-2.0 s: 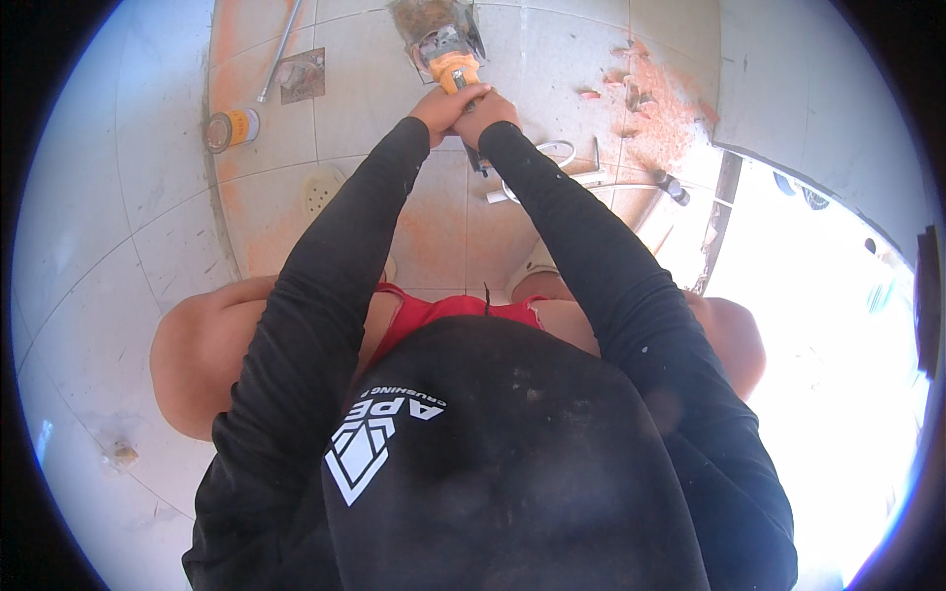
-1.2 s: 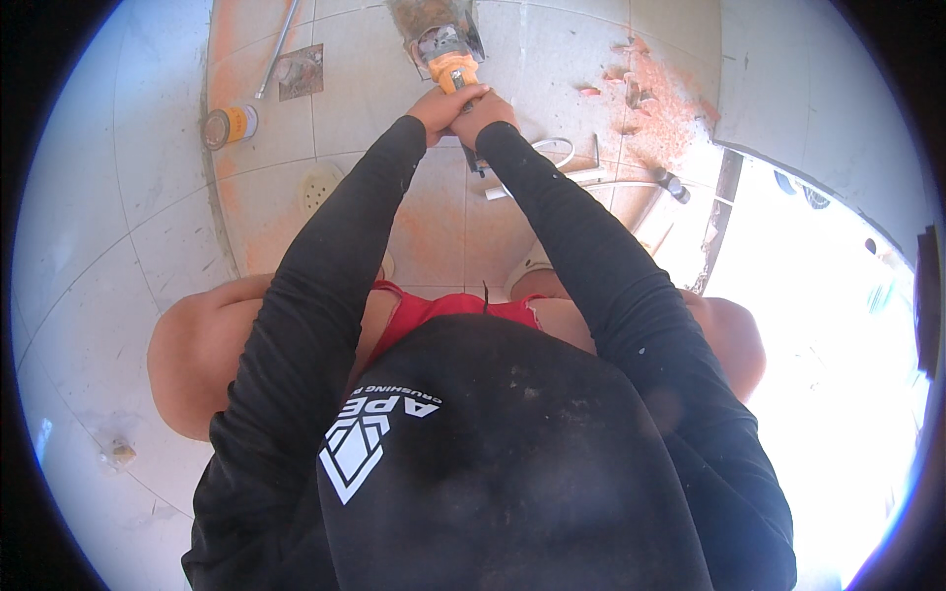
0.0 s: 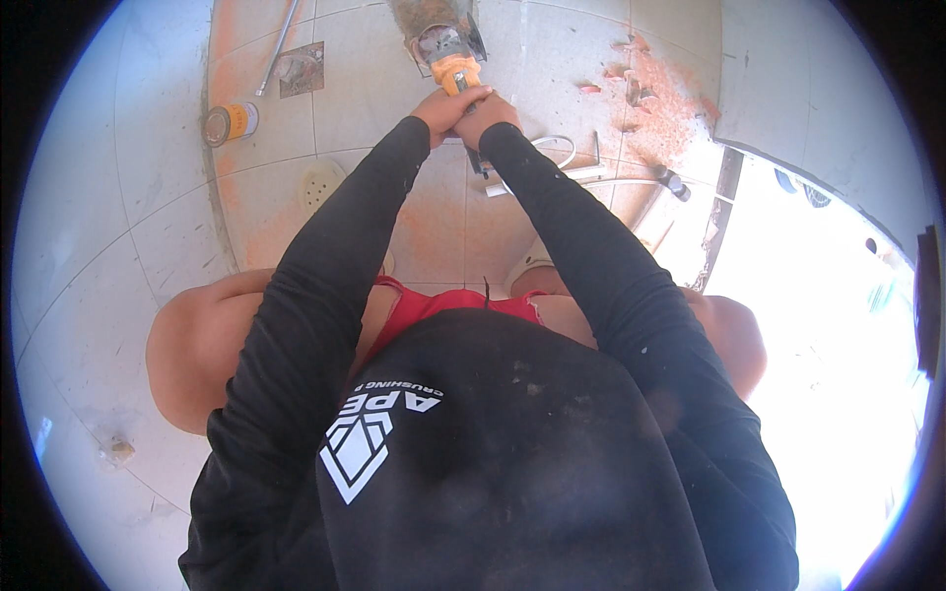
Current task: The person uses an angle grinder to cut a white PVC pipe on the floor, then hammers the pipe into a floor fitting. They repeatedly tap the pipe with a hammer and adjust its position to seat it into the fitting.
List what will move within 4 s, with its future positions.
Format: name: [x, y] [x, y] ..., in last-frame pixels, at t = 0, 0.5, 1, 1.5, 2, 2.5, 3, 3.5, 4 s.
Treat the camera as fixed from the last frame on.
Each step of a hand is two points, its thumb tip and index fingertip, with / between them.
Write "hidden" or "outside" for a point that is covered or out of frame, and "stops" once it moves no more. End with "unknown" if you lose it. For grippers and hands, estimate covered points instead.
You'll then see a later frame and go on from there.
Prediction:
orange angle grinder: [460, 78] [460, 80] [460, 80] [461, 80] [461, 80] [460, 80] [441, 57] [487, 112] [481, 94]
left hand: [489, 86]/[486, 94] [491, 87]/[487, 95] [490, 88]/[488, 96] [490, 88]/[488, 96] [489, 87]/[488, 96] [488, 87]/[486, 97] [472, 59]/[469, 58] [504, 94]/[512, 95] [489, 72]/[514, 74]

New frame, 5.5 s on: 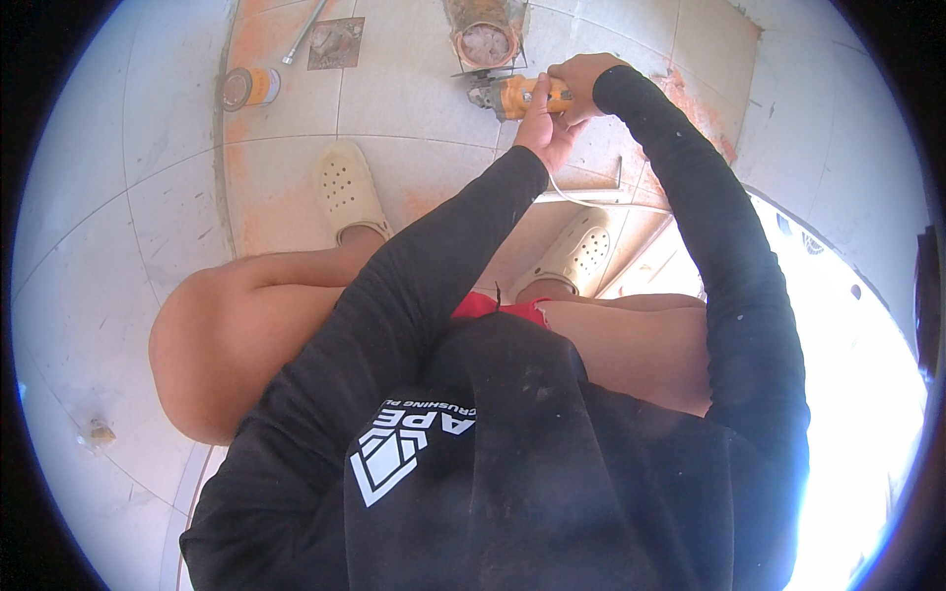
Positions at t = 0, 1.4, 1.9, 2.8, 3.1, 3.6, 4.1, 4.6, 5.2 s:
orange angle grinder: [528, 96] [527, 96] [532, 96] [537, 97] [539, 96] [540, 96] [535, 92] [417, 83] [427, 91]
left hand: [540, 75]/[564, 79] [537, 74]/[564, 82] [545, 74]/[567, 80] [552, 76]/[574, 84] [552, 75]/[574, 83] [553, 76]/[575, 83] [553, 74]/[573, 85] [447, 86]/[436, 91] [455, 96]/[449, 101]
right hand: [576, 116]/[556, 78] [572, 119]/[555, 80] [580, 118]/[563, 80] [583, 122]/[565, 79] [584, 122]/[567, 81] [585, 120]/[568, 81] [570, 125]/[566, 81] [404, 124]/[440, 111] [411, 132]/[446, 118]

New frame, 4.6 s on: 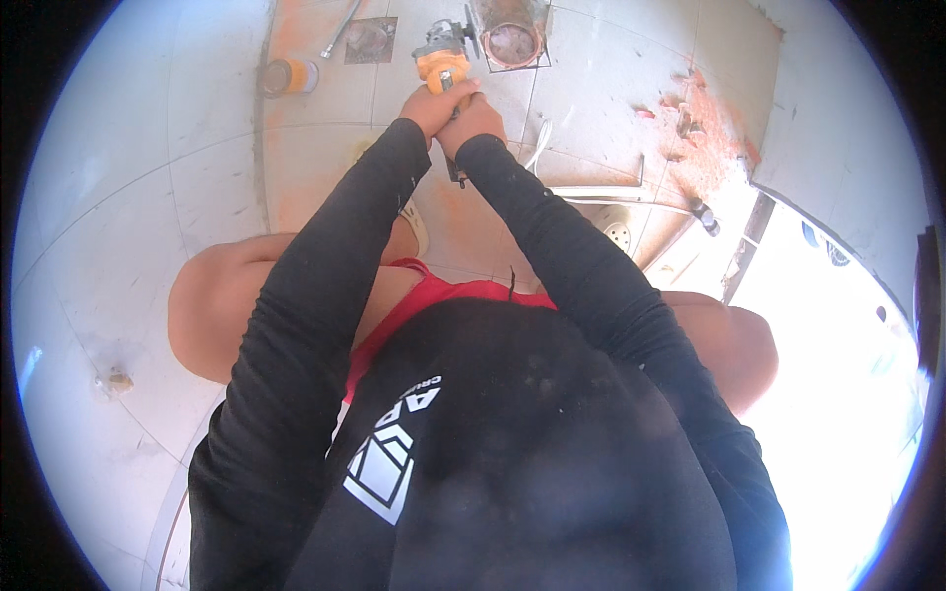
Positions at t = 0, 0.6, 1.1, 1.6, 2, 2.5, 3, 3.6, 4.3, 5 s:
orange angle grinder: [446, 80] [457, 88] [463, 90] [462, 89] [463, 89] [463, 89] [464, 89] [462, 86] [610, 39] [641, 18]
left hand: [474, 83]/[465, 88] [482, 93]/[479, 98] [488, 98]/[483, 106] [488, 96]/[481, 105] [489, 97]/[481, 105] [488, 96]/[481, 106] [489, 97]/[482, 109] [487, 93]/[480, 99] [613, 76]/[627, 29] [652, 27]/[684, 5]
right hand: [434, 117]/[468, 107] [440, 126]/[475, 113] [442, 131]/[475, 116] [445, 129]/[473, 113] [445, 130]/[471, 112] [443, 129]/[470, 111] [448, 132]/[473, 115] [442, 122]/[476, 110] outside/[600, 2] outside

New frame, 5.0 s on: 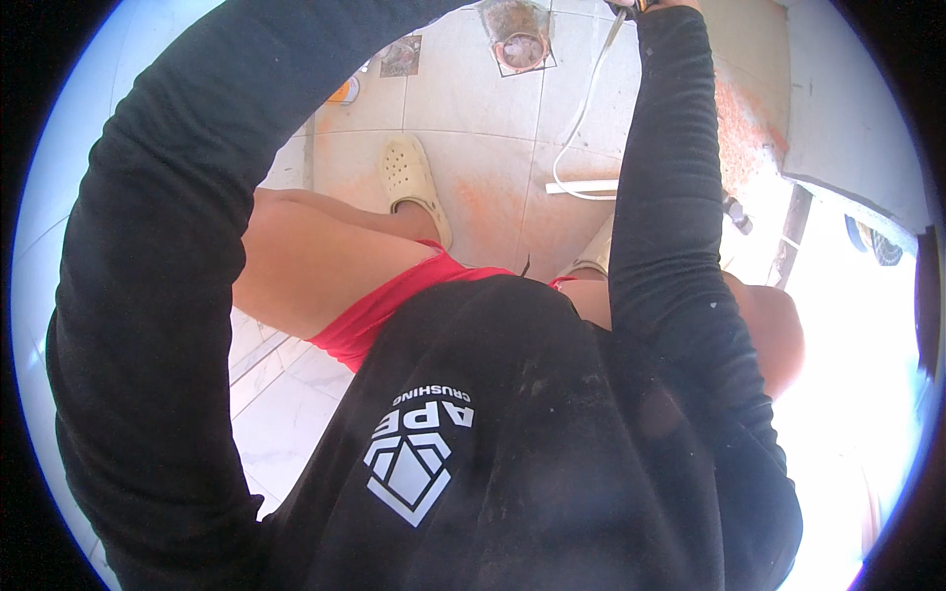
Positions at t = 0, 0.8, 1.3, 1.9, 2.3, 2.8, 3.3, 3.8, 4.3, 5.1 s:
orange angle grinder: [624, 4] [739, 19] [757, 47] [750, 89] hidden hidden hidden hidden hidden hidden
white-handled hammer: [735, 216] [735, 216] [735, 216] [735, 216] [735, 216] [681, 139] [485, 4] [502, 25] [542, 52] [597, 99]
white PVC pipe with metal tip: [590, 186] [590, 186] [590, 186] [590, 186] [611, 178] [501, 121] [482, 23] [480, 29] [495, 31] [489, 27]
left hand: outside [586, 123]/[593, 98] [692, 206]/[678, 234] [510, 95]/[501, 107] [564, 201]/[563, 184] [465, 143]/[465, 142] [464, 41]/[457, 42] [477, 44]/[466, 41] [481, 41]/[473, 32] [478, 41]/[477, 31]
right hand: outside [707, 9]/[738, 24] [731, 49]/[762, 59] [775, 69]/[793, 82] [713, 255]/[722, 278] [732, 271]/[739, 291] [645, 119]/[646, 149] [610, 84]/[630, 111] [599, 38]/[631, 50] [614, 44]/[642, 61]

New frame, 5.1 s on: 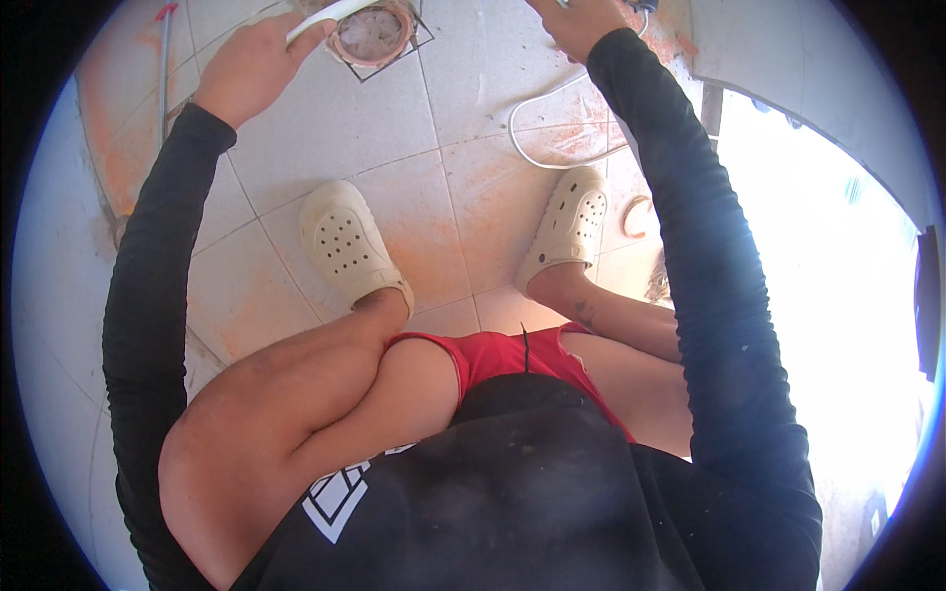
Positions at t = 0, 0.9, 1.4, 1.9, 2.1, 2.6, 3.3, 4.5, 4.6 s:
white PVC pipe with metal tip: [336, 12] [332, 24] [333, 24] [331, 40] [330, 42] [330, 39] [333, 40] [320, 32] [318, 31]
left hand: [310, 38]/[297, 24] [320, 41]/[287, 65] [321, 42]/[288, 66] [323, 61]/[292, 77] [320, 60]/[292, 79] [320, 57]/[292, 84] [325, 64]/[295, 85] [320, 44]/[289, 63] [318, 44]/[287, 61]

